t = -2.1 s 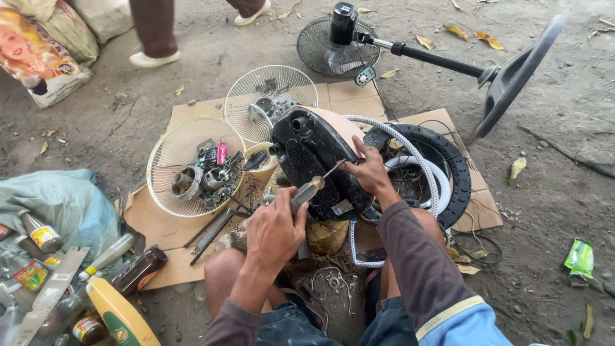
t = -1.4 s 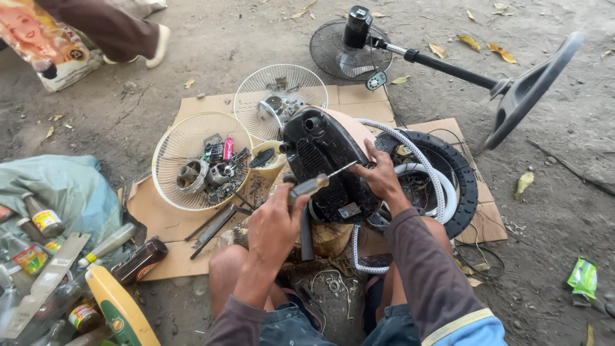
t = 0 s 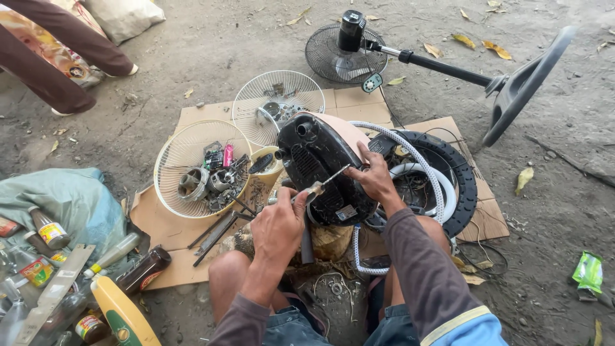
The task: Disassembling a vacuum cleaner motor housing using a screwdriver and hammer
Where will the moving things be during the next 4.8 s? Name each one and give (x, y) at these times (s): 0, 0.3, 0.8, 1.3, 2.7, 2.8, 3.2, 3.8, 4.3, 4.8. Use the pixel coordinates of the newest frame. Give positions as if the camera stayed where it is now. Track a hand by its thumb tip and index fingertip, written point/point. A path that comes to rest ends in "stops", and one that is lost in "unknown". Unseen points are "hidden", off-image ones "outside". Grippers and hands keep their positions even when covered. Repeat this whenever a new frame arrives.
left hand: (307, 193)/(296, 197) (301, 201)/(295, 195) (299, 199)/(306, 195) (308, 197)/(307, 186) (301, 196)/(306, 185) (307, 198)/(302, 184) (311, 198)/(293, 197) (299, 196)/(292, 210) (292, 201)/(306, 195) (309, 195)/(301, 187)

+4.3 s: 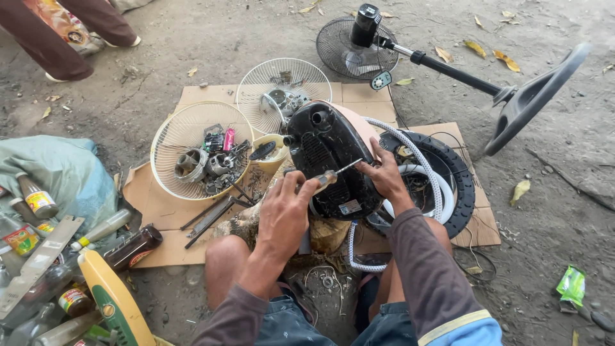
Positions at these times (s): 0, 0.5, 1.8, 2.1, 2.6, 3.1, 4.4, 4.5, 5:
left hand: (300, 191)/(315, 186) (318, 187)/(310, 177) (330, 182)/(307, 183) (317, 187)/(308, 175) (321, 185)/(303, 178) (322, 184)/(302, 191) (313, 186)/(301, 191) (315, 184)/(300, 201) (312, 199)/(332, 186)

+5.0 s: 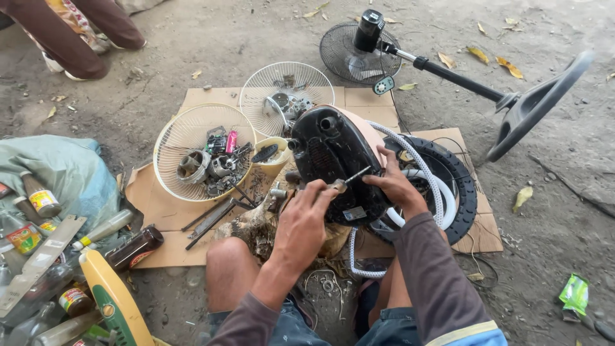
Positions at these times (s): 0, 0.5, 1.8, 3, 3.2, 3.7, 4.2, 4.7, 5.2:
black and pink vacuum cleaner housing: (339, 164) (343, 161) (340, 165) (341, 161) (346, 156) (357, 142) stops
long screwdriver: (340, 185) (339, 187) (334, 172) (335, 194) (341, 197) (343, 193) (337, 205) (336, 197) (333, 201)
left hand: (315, 203)/(335, 190) (325, 206)/(330, 189) (318, 195)/(322, 184) (318, 218)/(324, 199) (331, 216)/(331, 201) (326, 217)/(330, 199) (330, 218)/(318, 211) (321, 211)/(322, 200) (323, 216)/(318, 203)
right hand: (354, 178)/(372, 145) (354, 166)/(382, 141) (360, 174)/(374, 143) (358, 177)/(389, 141) (359, 176)/(396, 142) (366, 171)/(404, 138) (366, 183)/(399, 145) (360, 177)/(404, 148) (360, 175)/(404, 148)

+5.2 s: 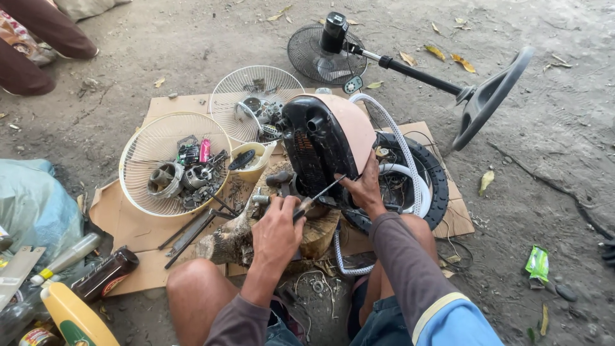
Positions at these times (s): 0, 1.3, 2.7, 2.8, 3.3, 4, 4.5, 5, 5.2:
left hand: (302, 218)/(296, 206) (296, 202)/(288, 203) (295, 202)/(287, 204) (298, 203)/(287, 200) (302, 208)/(288, 194) (297, 200)/(287, 203) (303, 195)/(288, 198) (302, 203)/(292, 195) (296, 206)/(287, 198)

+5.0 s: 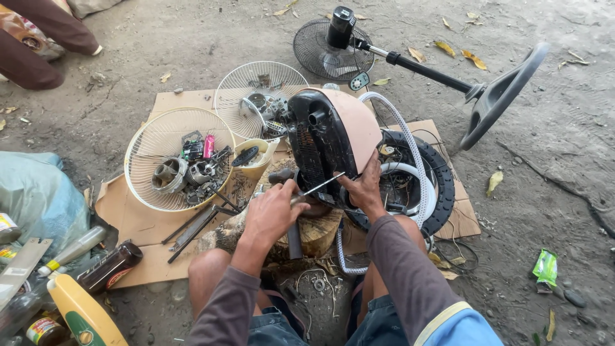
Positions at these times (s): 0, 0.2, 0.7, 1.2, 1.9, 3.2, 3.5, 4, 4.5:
black and pink vacuum cleaner housing: (333, 143) (334, 143) (335, 142) (335, 142) (335, 139) (337, 136) (347, 145) (347, 155) (344, 156)
long screwdriver: (307, 194) (305, 194) (305, 196) (306, 196) (306, 194) (322, 159) (339, 180) (329, 193) (343, 202)
left hand: (304, 203)/(294, 194) (299, 206)/(290, 197) (296, 209)/(287, 203) (295, 212)/(286, 206) (296, 212)/(285, 205) (338, 181)/(327, 176) (351, 200)/(341, 201) (345, 213)/(334, 212) (349, 218)/(342, 210)
right hand: (335, 173)/(377, 147) (335, 173)/(377, 147) (335, 174)/(377, 147) (334, 174)/(378, 147) (334, 171)/(347, 162) (369, 163)/(362, 164) (388, 161)/(384, 160) (344, 136)/(373, 98) (331, 150)/(357, 98)

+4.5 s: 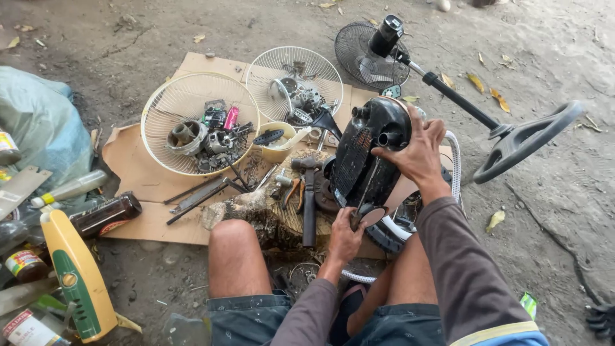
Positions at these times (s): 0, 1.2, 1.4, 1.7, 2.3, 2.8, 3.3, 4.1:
long screwdriver: (361, 204) (362, 203) (364, 199) (355, 189) (366, 186) (352, 191) (355, 184) (362, 161)
left hand: (364, 220)/(358, 211) (369, 225)/(359, 217) (369, 223)/(359, 213) (364, 213)/(360, 203) (373, 216)/(368, 209) (368, 209)/(362, 203) (371, 215)/(366, 207) (346, 189)/(344, 166)
right hand: (370, 150)/(407, 106) (377, 143)/(410, 121) (379, 144)/(410, 121) (379, 146)/(410, 121) (379, 200)/(370, 200) (333, 146)/(325, 128) (377, 143)/(416, 111) (369, 153)/(390, 112)

